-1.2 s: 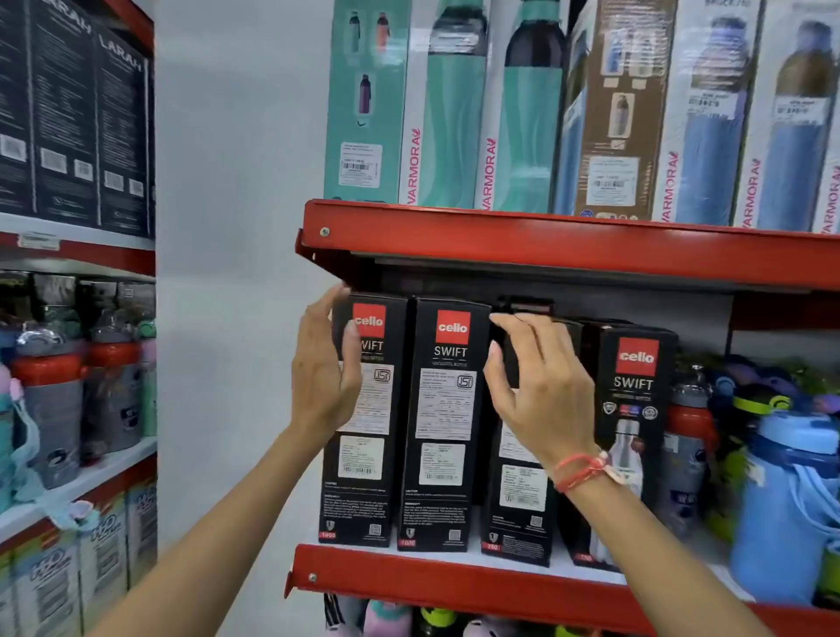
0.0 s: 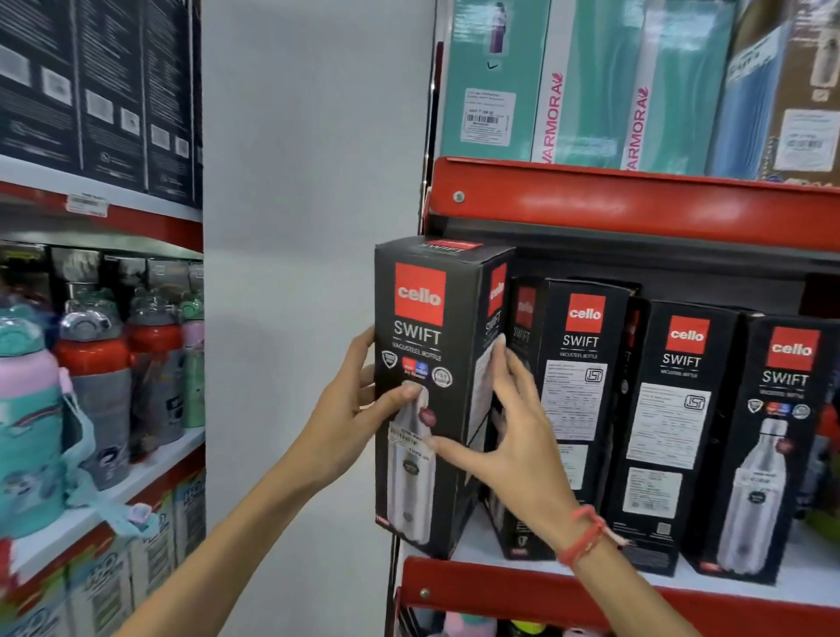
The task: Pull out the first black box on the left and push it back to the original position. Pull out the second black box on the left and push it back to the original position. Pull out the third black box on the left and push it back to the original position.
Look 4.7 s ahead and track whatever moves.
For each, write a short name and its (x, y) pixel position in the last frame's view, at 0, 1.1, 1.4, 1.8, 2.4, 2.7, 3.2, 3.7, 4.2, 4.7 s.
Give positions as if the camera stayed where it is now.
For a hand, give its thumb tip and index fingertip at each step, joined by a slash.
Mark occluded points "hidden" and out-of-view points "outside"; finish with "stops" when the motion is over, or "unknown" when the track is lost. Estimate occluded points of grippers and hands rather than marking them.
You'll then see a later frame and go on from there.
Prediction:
black Cello Swift bottle box: (437, 394) (469, 415) stops
black Cello Swift bottle box: (567, 418) (567, 418) (572, 423) (651, 434) (629, 432) (595, 416) (573, 423) stops
black Cello Swift bottle box: (667, 437) (667, 437) (667, 437) (667, 437) (667, 437) (667, 437) (667, 437) (671, 437) (796, 434) (833, 500)
left hand: (414, 389)/(392, 324) (457, 403)/(429, 335) (475, 404)/(435, 340) (567, 402)/(511, 330) (663, 456)/(581, 328) (610, 424)/(560, 315) (566, 419)/(530, 341) (595, 406)/(567, 341) (717, 437)/(656, 348) outside/(802, 342)
right hand: (425, 439)/(499, 330) (533, 377)/(577, 333) (527, 396)/(635, 331) (628, 420)/(764, 315) (679, 407)/(693, 290) (628, 384)/(654, 297) (597, 390)/(627, 331) (626, 403)/(718, 338) (749, 405)/outside outside

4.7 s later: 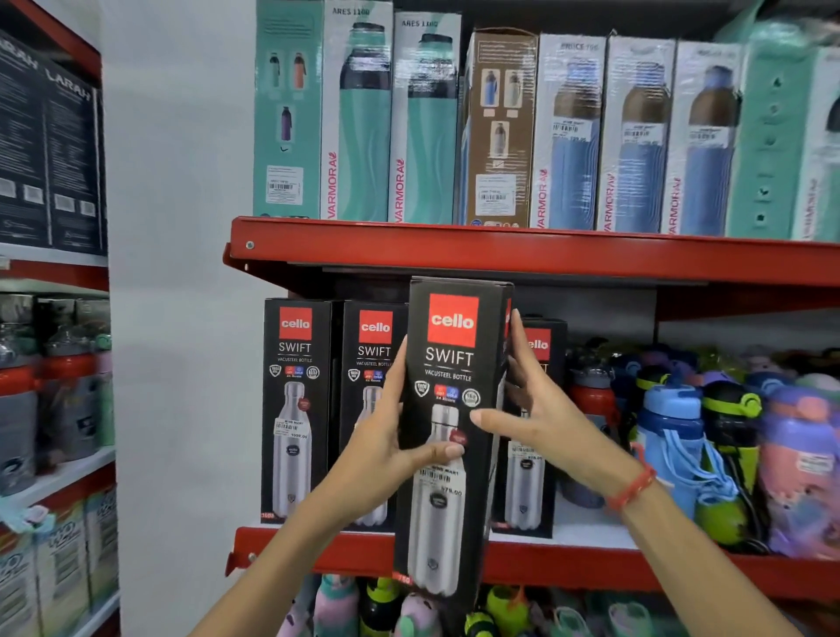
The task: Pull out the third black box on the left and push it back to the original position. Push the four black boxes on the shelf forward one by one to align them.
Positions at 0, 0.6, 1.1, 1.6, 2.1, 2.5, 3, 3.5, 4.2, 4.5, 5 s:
black Cello Swift bottle box: (450, 440) (462, 413) (458, 425) (462, 424) (462, 424) (462, 424) (462, 424) (462, 424) (462, 424) (462, 424) (444, 430)
left hand: (464, 446)/(415, 335) (453, 406)/(425, 330) (441, 413)/(420, 345) (364, 375)/(372, 359) (257, 424)/(259, 396) (243, 443)/(246, 409) (265, 460)/(263, 427) (352, 467)/(335, 442) (316, 465)/(339, 470) (362, 477)/(371, 469) (429, 483)/(411, 469)
right hand: (468, 417)/(513, 310) (456, 388)/(494, 318) (456, 399)/(488, 338) (385, 360)/(389, 348) (275, 442)/(323, 398) (264, 459)/(320, 412) (322, 458)/(355, 420) (381, 464)/(408, 431) (396, 488)/(417, 458) (455, 475)/(455, 458) (462, 495)/(474, 470)

